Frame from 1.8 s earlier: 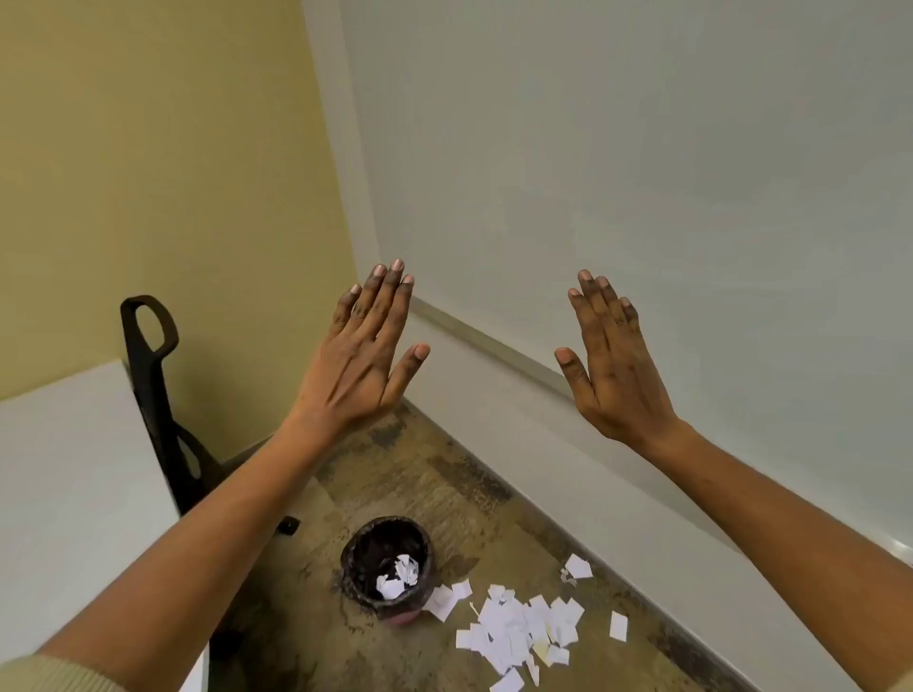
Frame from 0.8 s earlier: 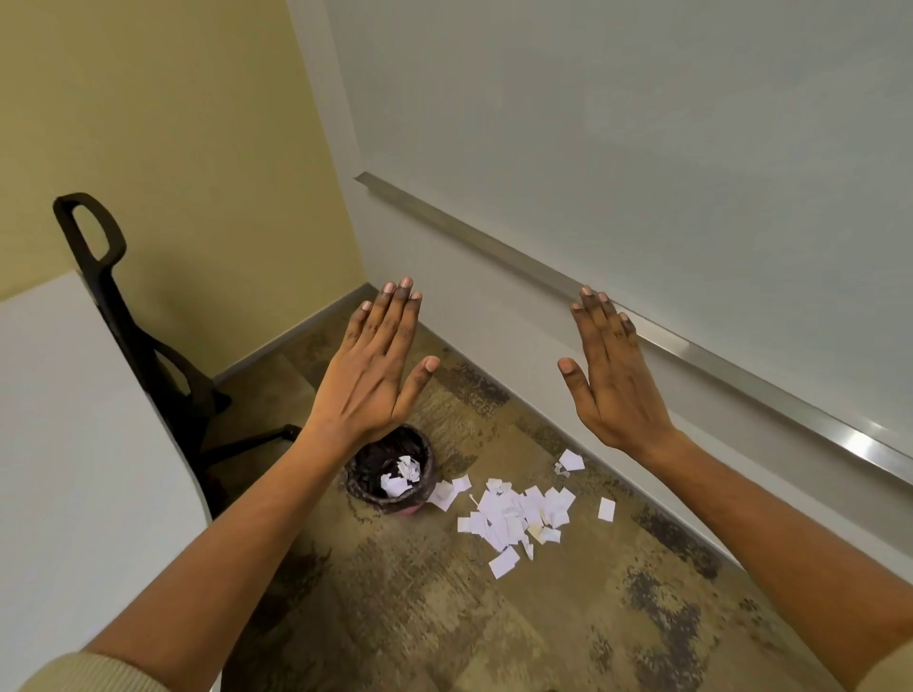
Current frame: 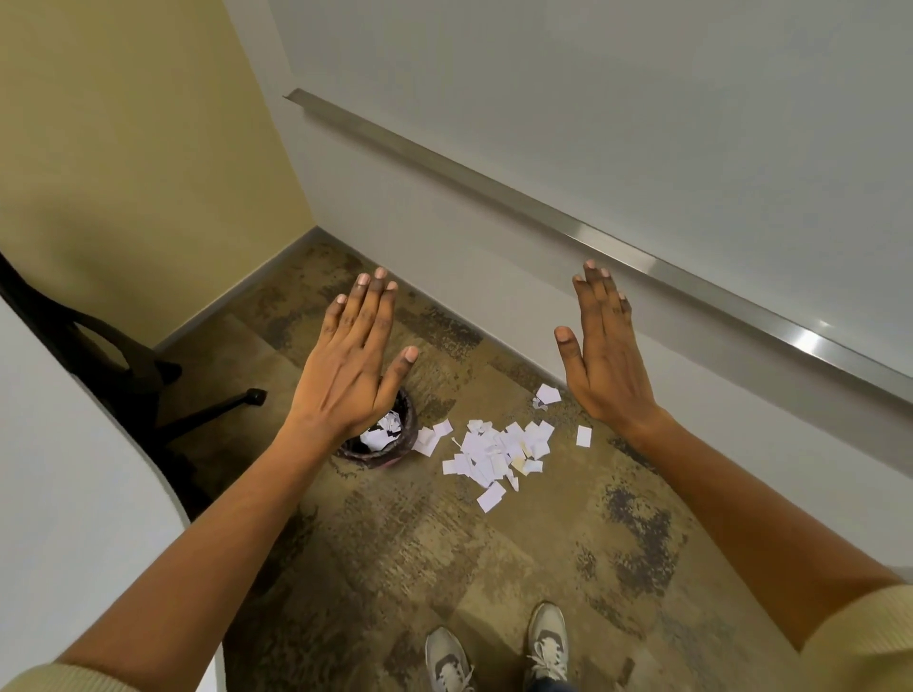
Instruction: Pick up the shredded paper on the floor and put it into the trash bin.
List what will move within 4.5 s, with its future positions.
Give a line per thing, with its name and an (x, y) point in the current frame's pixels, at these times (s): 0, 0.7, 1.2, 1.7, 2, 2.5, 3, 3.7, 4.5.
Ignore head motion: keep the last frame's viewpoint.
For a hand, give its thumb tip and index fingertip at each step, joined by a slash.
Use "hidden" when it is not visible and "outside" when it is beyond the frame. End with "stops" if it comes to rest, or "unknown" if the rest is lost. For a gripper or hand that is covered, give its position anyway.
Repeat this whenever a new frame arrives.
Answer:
left hand: (408, 345)/(384, 282) (446, 336)/(430, 287) (490, 315)/(470, 281) (498, 348)/(480, 321) (496, 372)/(480, 348) (488, 406)/(476, 384) (486, 417)/(477, 395) (492, 420)/(487, 400) (456, 479)/(475, 450)
right hand: (563, 327)/(583, 276) (563, 329)/(580, 290) (582, 322)/(588, 295) (577, 352)/(581, 332) (563, 380)/(570, 361) (547, 405)/(554, 387) (537, 416)/(543, 397) (531, 429)/(534, 411) (496, 478)/(493, 445)

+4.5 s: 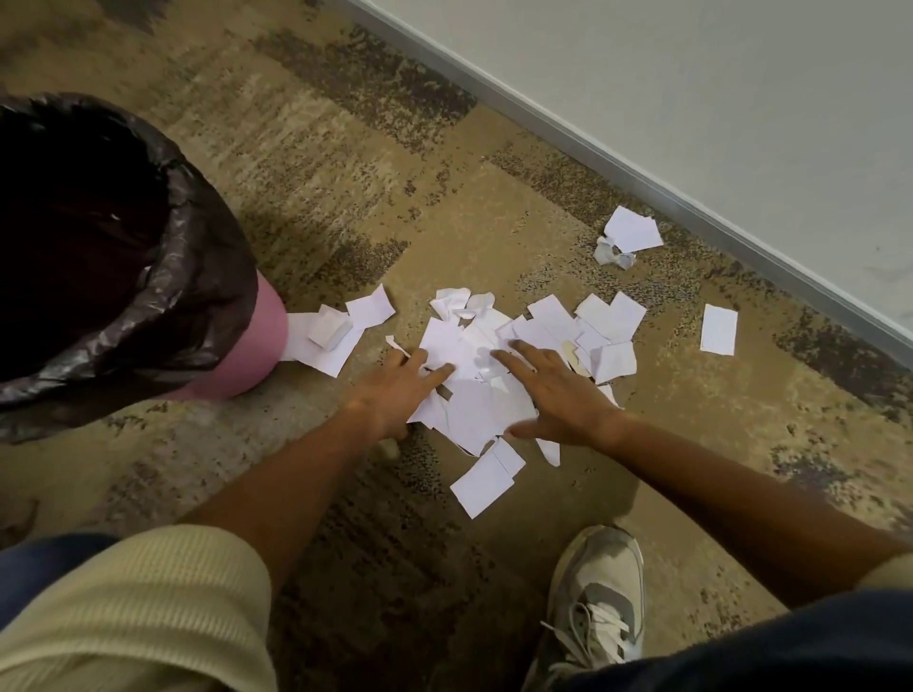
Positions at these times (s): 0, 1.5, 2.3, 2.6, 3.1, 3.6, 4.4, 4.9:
bunch of white paper scraps: (448, 385) (460, 373) (483, 381) (482, 360) (463, 266) (301, 78) outside outside
bunch of curled white paper scraps: (511, 368) (522, 347) (536, 348) (541, 341) (537, 294) (459, 168) outside (78, 245)
left hand: (399, 432)/(449, 361) (457, 392)/(417, 315) (484, 367)/(459, 339) (483, 344)/(463, 318) (458, 258)/(451, 238) (306, 65)/(298, 36) outside outside
right hand: (503, 432)/(496, 349) (519, 383)/(525, 335) (535, 379)/(541, 329) (538, 370)/(546, 322) (524, 324)/(541, 273) (440, 222)/(465, 137) (29, 93)/outside (97, 272)/(57, 202)

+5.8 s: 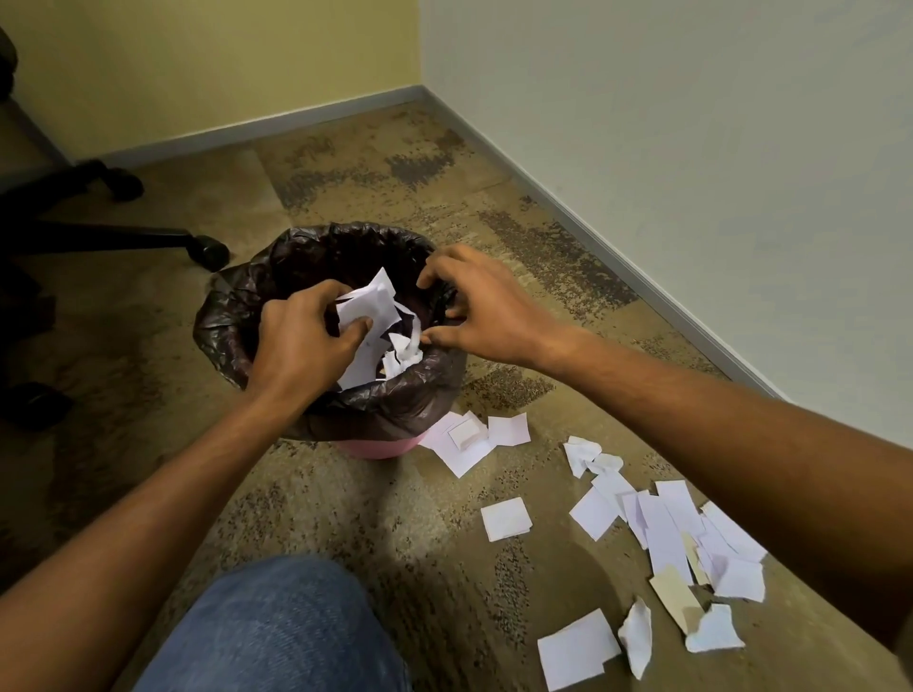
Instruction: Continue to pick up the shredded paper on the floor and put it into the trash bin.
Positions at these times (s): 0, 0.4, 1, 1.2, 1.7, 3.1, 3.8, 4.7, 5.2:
bunch of white paper scraps: (367, 322) (394, 358) hidden hidden hidden hidden hidden hidden hidden
bunch of flat white paper scraps: (459, 441) (459, 441) (459, 441) (459, 441) hidden (545, 447) (602, 469) stops
left hand: (368, 313)/(355, 293) (407, 338)/(381, 285) (613, 325)/(603, 294) (596, 371)/(594, 341) (483, 444)/(482, 412) (544, 441)/(550, 424) (604, 468)/(597, 441) (601, 427)/(575, 418) (601, 462)/(586, 425)
right hand: (421, 333)/(423, 281) (487, 311)/(487, 278) (680, 390)/(682, 359) (677, 451)/(676, 420) (628, 540)/(621, 502) (581, 632)/(576, 576) (582, 669)/(573, 594) (594, 657)/(583, 598) (625, 571)/(625, 562)

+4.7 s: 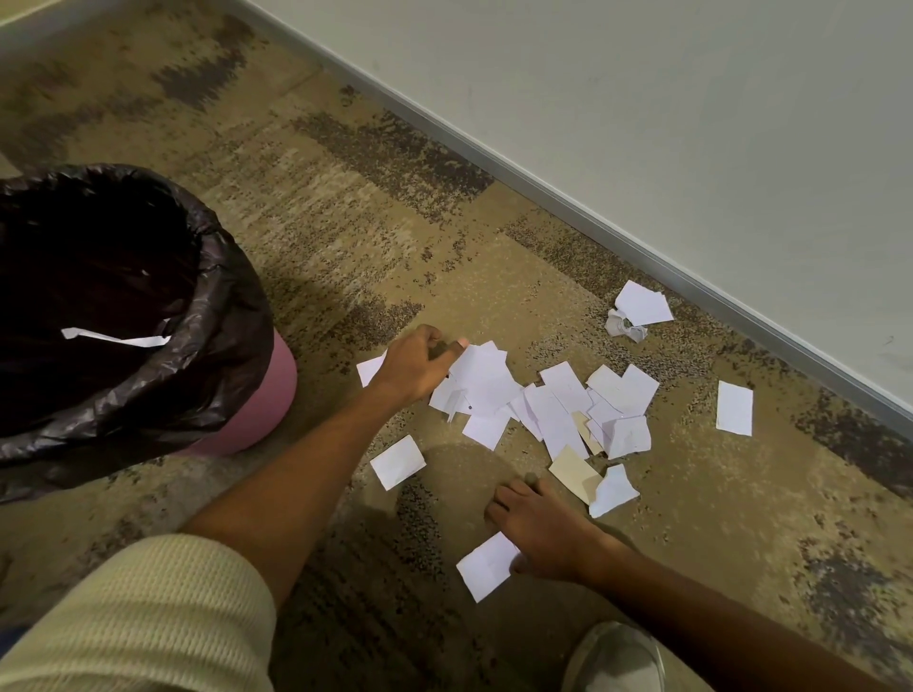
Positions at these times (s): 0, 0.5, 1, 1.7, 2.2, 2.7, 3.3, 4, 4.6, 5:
bunch of flat white paper scraps: (476, 380) (480, 379) (488, 393) (496, 409) (498, 416) (500, 409) (499, 361) (314, 169) outside outside
bunch of folded white paper scraps: (556, 408) (556, 408) (552, 406) (540, 415) (549, 418) (550, 410) (552, 371) (464, 218) (5, 72) (80, 239)
left hand: (464, 338)/(442, 335) (474, 374)/(456, 339) (481, 400)/(480, 351) (495, 415)/(482, 370) (500, 414)/(491, 393) (500, 411)/(504, 377) (497, 359)/(485, 336) (361, 180)/(343, 145) outside outside
right hand: (511, 556)/(492, 507) (520, 472)/(521, 461) (555, 415)/(564, 367) (540, 448)/(527, 380) (542, 439)/(538, 385) (544, 422)/(547, 406) (553, 371)/(562, 364) (453, 219)/(479, 205) (35, 91)/(32, 34) (100, 255)/(124, 222)

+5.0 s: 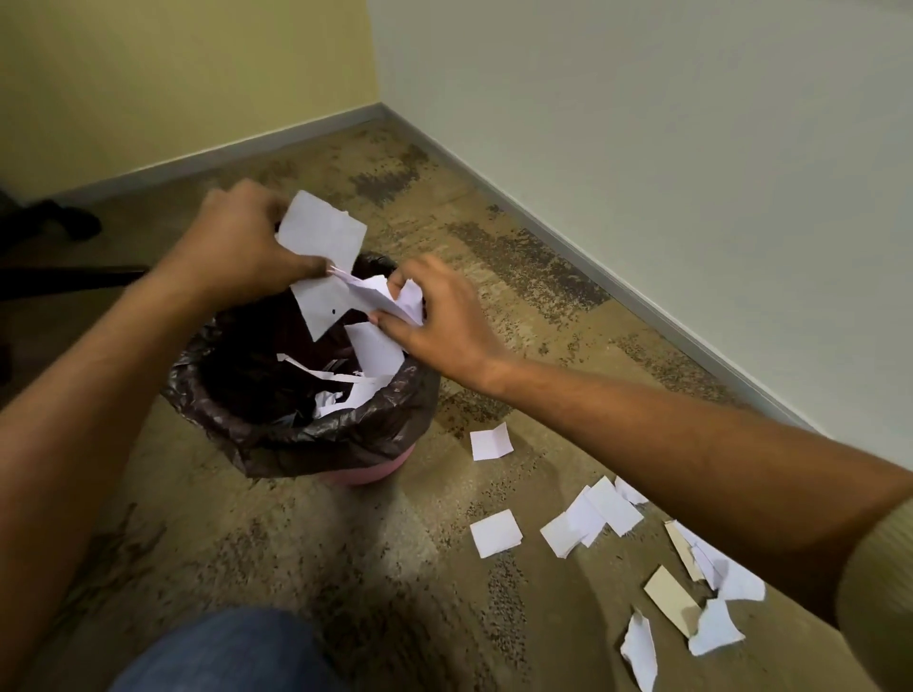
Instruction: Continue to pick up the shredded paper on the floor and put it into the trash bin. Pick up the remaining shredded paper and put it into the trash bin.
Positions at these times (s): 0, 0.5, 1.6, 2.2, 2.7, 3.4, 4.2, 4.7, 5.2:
bunch of flat white paper scraps: (321, 257) (331, 301) hidden hidden hidden hidden hidden hidden hidden
bunch of crumpled white paper scraps: (720, 568) (720, 568) (720, 568) (720, 568) (720, 568) (720, 568) (720, 568) (720, 568) (682, 510)
left hand: (334, 261)/(307, 221) (341, 302)/(322, 275) (565, 298)/(556, 264) (625, 429)/(620, 386) (629, 490)/(620, 435) (607, 516)/(602, 450) stops
right hand: (375, 317)/(395, 299) (374, 339)/(387, 286) (631, 339)/(639, 309) (755, 498)/(779, 485) (820, 567)/(870, 567) (764, 464)/(770, 460) (730, 456)/(751, 420) (737, 456)/(740, 459) (662, 511)/(666, 449)

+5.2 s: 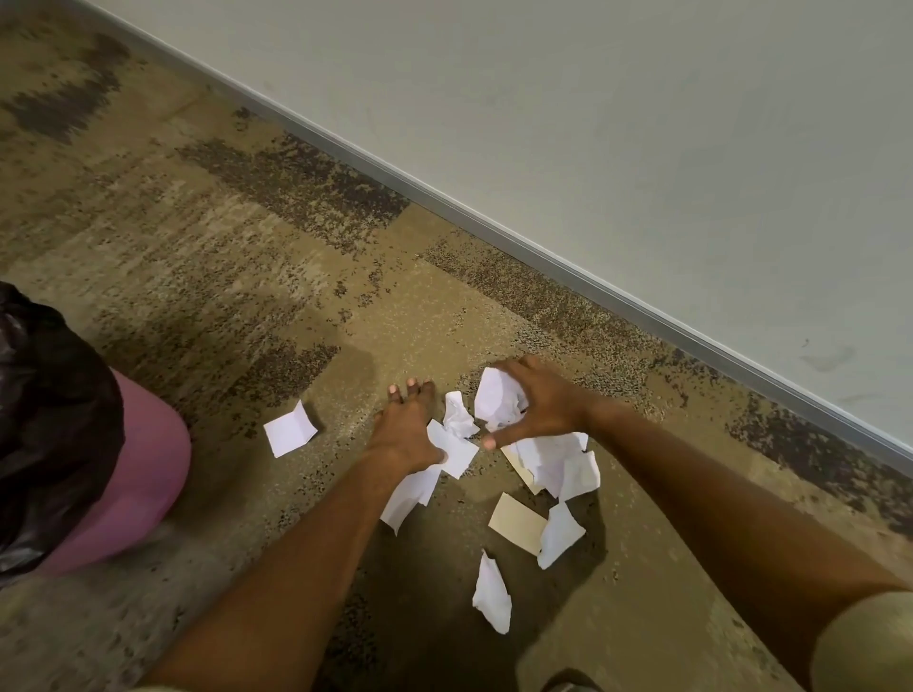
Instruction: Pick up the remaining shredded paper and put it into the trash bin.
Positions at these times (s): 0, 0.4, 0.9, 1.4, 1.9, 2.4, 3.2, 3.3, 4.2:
bunch of crumpled white paper scraps: (521, 421) (519, 433) (548, 425) (526, 430) (535, 434) (541, 444) (522, 421) (522, 420) (532, 434)
small bunch of white paper scraps: (432, 467) (445, 458) (492, 450) (472, 450) (462, 453) (456, 457) (423, 458) (423, 458) (422, 420)
left hand: (442, 456)/(426, 381) (447, 461)/(437, 405) (489, 471)/(458, 392) (483, 481)/(454, 391) (474, 485)/(446, 394) (457, 489)/(434, 406) (486, 642)/(503, 554) (487, 645)/(521, 584) (416, 478)/(437, 447)
right hand: (487, 442)/(490, 366) (505, 428)/(502, 392) (539, 420)/(558, 390) (521, 459)/(532, 416) (548, 468)/(581, 434) (520, 548)/(574, 480) (499, 461)/(504, 449) (506, 461)/(508, 453) (517, 483)/(573, 406)

